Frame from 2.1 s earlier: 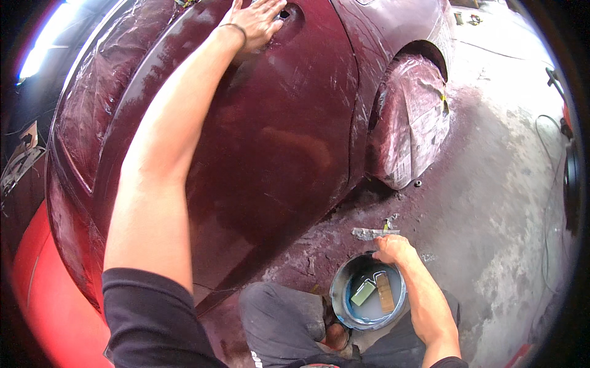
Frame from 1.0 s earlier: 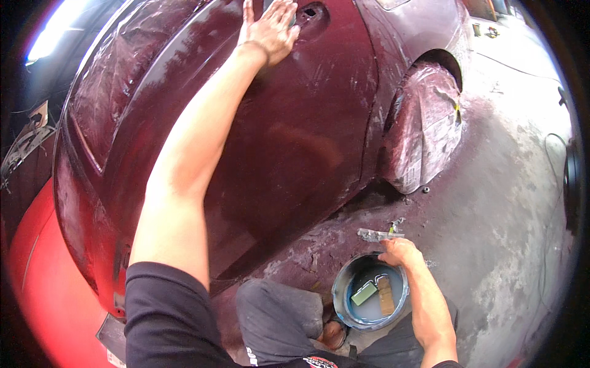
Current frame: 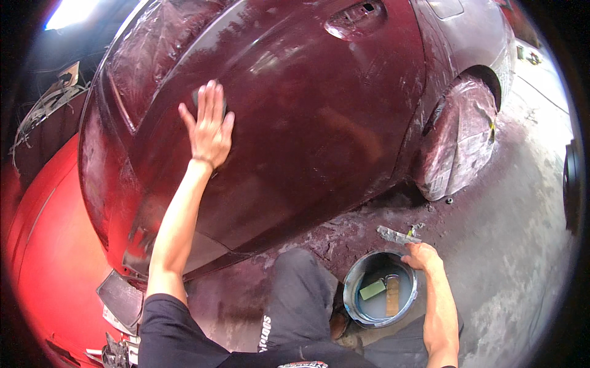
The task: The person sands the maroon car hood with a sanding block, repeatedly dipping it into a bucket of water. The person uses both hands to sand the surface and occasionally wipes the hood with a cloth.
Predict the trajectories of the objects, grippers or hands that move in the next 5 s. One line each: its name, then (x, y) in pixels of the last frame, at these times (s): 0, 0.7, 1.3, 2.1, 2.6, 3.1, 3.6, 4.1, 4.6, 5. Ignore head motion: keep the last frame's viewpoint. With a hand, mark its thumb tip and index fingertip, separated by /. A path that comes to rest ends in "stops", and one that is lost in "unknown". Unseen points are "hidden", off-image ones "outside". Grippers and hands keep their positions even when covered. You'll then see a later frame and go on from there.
dark gray sanding block: (208, 101) (292, 22) (333, 69) (316, 69) (313, 89) (296, 67) (287, 61) (284, 62) (239, 91) (257, 71)
left hand: (231, 114)/(220, 86) (305, 47)/(309, 18) (335, 83)/(344, 57) (332, 87)/(340, 60) (320, 106)/(330, 78) (304, 90)/(313, 62) (299, 80)/(305, 52) (300, 83)/(301, 53) (272, 97)/(253, 70) (284, 81)/(269, 54)
right hand: (404, 260)/(409, 246) (390, 259)/(397, 250) (396, 259)/(403, 249) (401, 256)/(408, 246) (399, 261)/(405, 250) (399, 261)/(404, 246) (398, 259)/(403, 245) (399, 261)/(405, 248) (401, 260)/(408, 247) (392, 255)/(398, 242)

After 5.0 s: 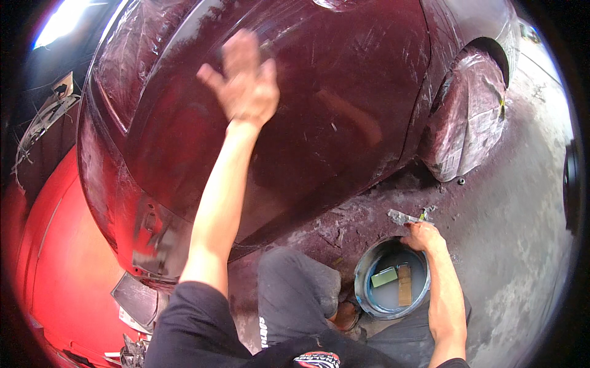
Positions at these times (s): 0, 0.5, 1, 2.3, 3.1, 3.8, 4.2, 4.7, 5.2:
dark gray sanding block: (242, 53) (268, 19) (286, 32) hidden (226, 67) (230, 76) (244, 59) (293, 58) (312, 75)
left hand: (273, 62)/(253, 34) (289, 32)/(267, 5) (314, 44)/(298, 16) (359, 284)/(352, 275) (381, 266)/(378, 260) (374, 259)/(371, 252) (377, 261)/(375, 254) (369, 260)/(368, 253) (368, 262)/(367, 255)
right hand: (403, 241)/(409, 226) (408, 245)/(413, 229) (406, 243)/(411, 225) (400, 289)/(403, 283) (224, 89)/(225, 57) (238, 97)/(229, 67) (249, 84)/(248, 50) (300, 78)/(295, 48) (312, 93)/(314, 62)

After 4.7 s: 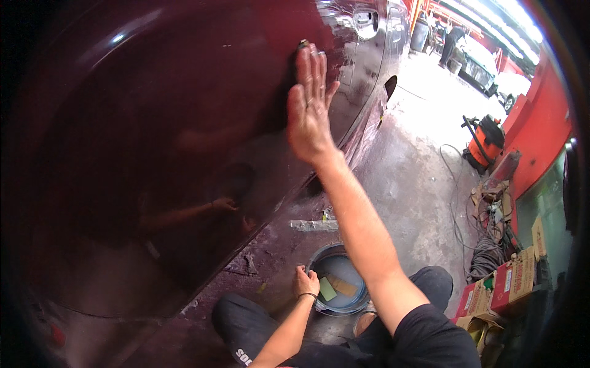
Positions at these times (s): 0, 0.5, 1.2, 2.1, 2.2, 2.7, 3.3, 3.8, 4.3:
dark gray sanding block: (307, 57) (316, 81) (348, 91) (353, 105) (357, 108) (348, 117) (345, 138) (364, 108) (369, 97)
left hand: (312, 272)/(304, 268) (313, 274)/(305, 269) (276, 153)/(294, 123) (234, 51)/(273, 26) (236, 51)/(273, 27) (232, 50)/(268, 24) (228, 48)/(270, 24) (227, 52)/(267, 25) (229, 53)/(267, 26)
right hand: (306, 81)/(314, 48) (310, 101)/(323, 70) (327, 96)/(350, 84) (335, 115)/(350, 102) (338, 114)/(351, 104) (337, 124)/(348, 112) (334, 145)/(346, 128) (353, 115)/(365, 100) (359, 103)/(371, 89)

